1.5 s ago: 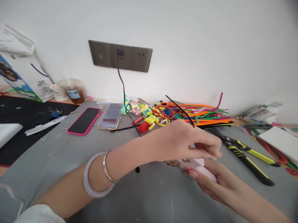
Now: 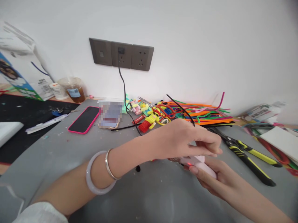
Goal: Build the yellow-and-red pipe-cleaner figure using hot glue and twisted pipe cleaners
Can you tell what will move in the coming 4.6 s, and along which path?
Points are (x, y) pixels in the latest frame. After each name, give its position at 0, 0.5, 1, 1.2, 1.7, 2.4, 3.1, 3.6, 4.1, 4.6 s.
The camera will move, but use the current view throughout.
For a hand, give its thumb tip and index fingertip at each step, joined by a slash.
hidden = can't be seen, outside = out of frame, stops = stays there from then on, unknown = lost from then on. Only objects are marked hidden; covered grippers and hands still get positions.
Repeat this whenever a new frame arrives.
pink hot glue gun: (197, 162) (196, 163) (198, 164) (199, 165) (200, 168) (201, 165) (198, 164) stops
left hand: (215, 151)/(201, 156) (214, 151)/(199, 158) (218, 154)/(202, 161) (219, 155)/(204, 163) (218, 156)/(209, 166) (218, 150)/(210, 164) (217, 152)/(205, 163) (217, 153)/(205, 162) (212, 151)/(200, 160) (212, 151)/(201, 163)
right hand: (187, 165)/(188, 174) (187, 165)/(189, 176) (189, 166)/(187, 172) (189, 167)/(187, 172) (191, 175)/(187, 173) (193, 168)/(190, 174) (189, 173)/(187, 175) (189, 168)/(184, 170) (188, 169)/(185, 171) (189, 166)/(187, 170)

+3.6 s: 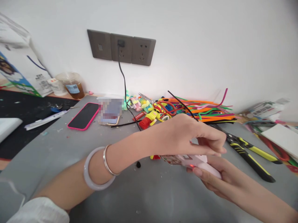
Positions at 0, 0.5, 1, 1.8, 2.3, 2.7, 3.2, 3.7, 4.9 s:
pink hot glue gun: (199, 161) (198, 160) (197, 160) (196, 158) (197, 159) (197, 158) (197, 159) (201, 163) (204, 157)
left hand: (220, 149)/(207, 159) (215, 148)/(203, 157) (215, 147)/(204, 160) (212, 144)/(201, 154) (214, 146)/(200, 154) (213, 145)/(200, 153) (214, 147)/(201, 155) (217, 153)/(205, 161) (220, 145)/(213, 156)
right hand: (190, 165)/(184, 167) (189, 166)/(185, 168) (190, 163)/(188, 166) (188, 161)/(187, 168) (189, 163)/(189, 170) (188, 161)/(187, 167) (190, 165)/(188, 167) (193, 170)/(191, 170) (193, 162)/(196, 172)

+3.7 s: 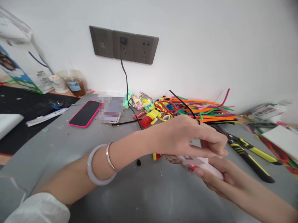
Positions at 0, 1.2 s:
pink hot glue gun: (201, 162) (205, 156)
left hand: (218, 152)/(206, 159) (222, 143)/(214, 155)
right hand: (193, 168)/(190, 169) (193, 160)/(196, 171)

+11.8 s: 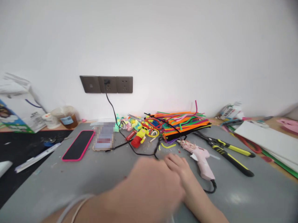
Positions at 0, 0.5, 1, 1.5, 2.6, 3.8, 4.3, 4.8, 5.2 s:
yellow-and-red pipe-cleaner figure: (141, 135) (141, 134) (136, 133) (135, 116) (141, 120) (143, 123) (143, 124) (145, 125) (146, 125)
small red-and-yellow pipe-cleaner leg piece: hidden (153, 161) (154, 161) (153, 162) (153, 159) (144, 135) stops
left hand: (161, 167)/(155, 177) (139, 145)/(133, 145) (136, 142)/(132, 143) (139, 128)/(136, 125) (148, 135)/(143, 130) (151, 141)/(140, 135) (150, 140)/(139, 136) stops
right hand: (162, 166)/(161, 168) (158, 164)/(158, 168) (159, 162)/(158, 167) (158, 162)/(158, 164) (160, 160)/(158, 164) (149, 134)/(150, 139) stops

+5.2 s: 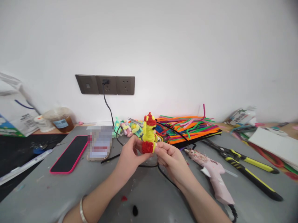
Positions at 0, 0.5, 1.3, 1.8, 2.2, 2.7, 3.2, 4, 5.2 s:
yellow-and-red pipe-cleaner figure: (149, 133) (149, 134) (148, 133) (151, 135) (151, 135) (153, 136) (153, 135) (150, 135) (156, 141)
small red-and-yellow pipe-cleaner leg piece: (149, 147) (148, 147) (147, 147) (148, 148) (148, 148) (148, 149) (149, 148) (149, 149) (149, 154)
left hand: (153, 153)/(141, 148) (153, 153)/(141, 148) (152, 152)/(140, 147) (151, 152)/(142, 148) (151, 151)/(142, 149) (148, 152)/(141, 150) (152, 152)/(142, 150) (155, 154)/(142, 149) (152, 154)/(138, 155)
right hand: (155, 147)/(154, 151) (155, 146)/(155, 151) (156, 146)/(156, 148) (152, 148)/(156, 152) (152, 147)/(156, 152) (150, 148)/(159, 153) (159, 143)/(166, 151) (152, 150)/(158, 137) (149, 154)/(156, 136)

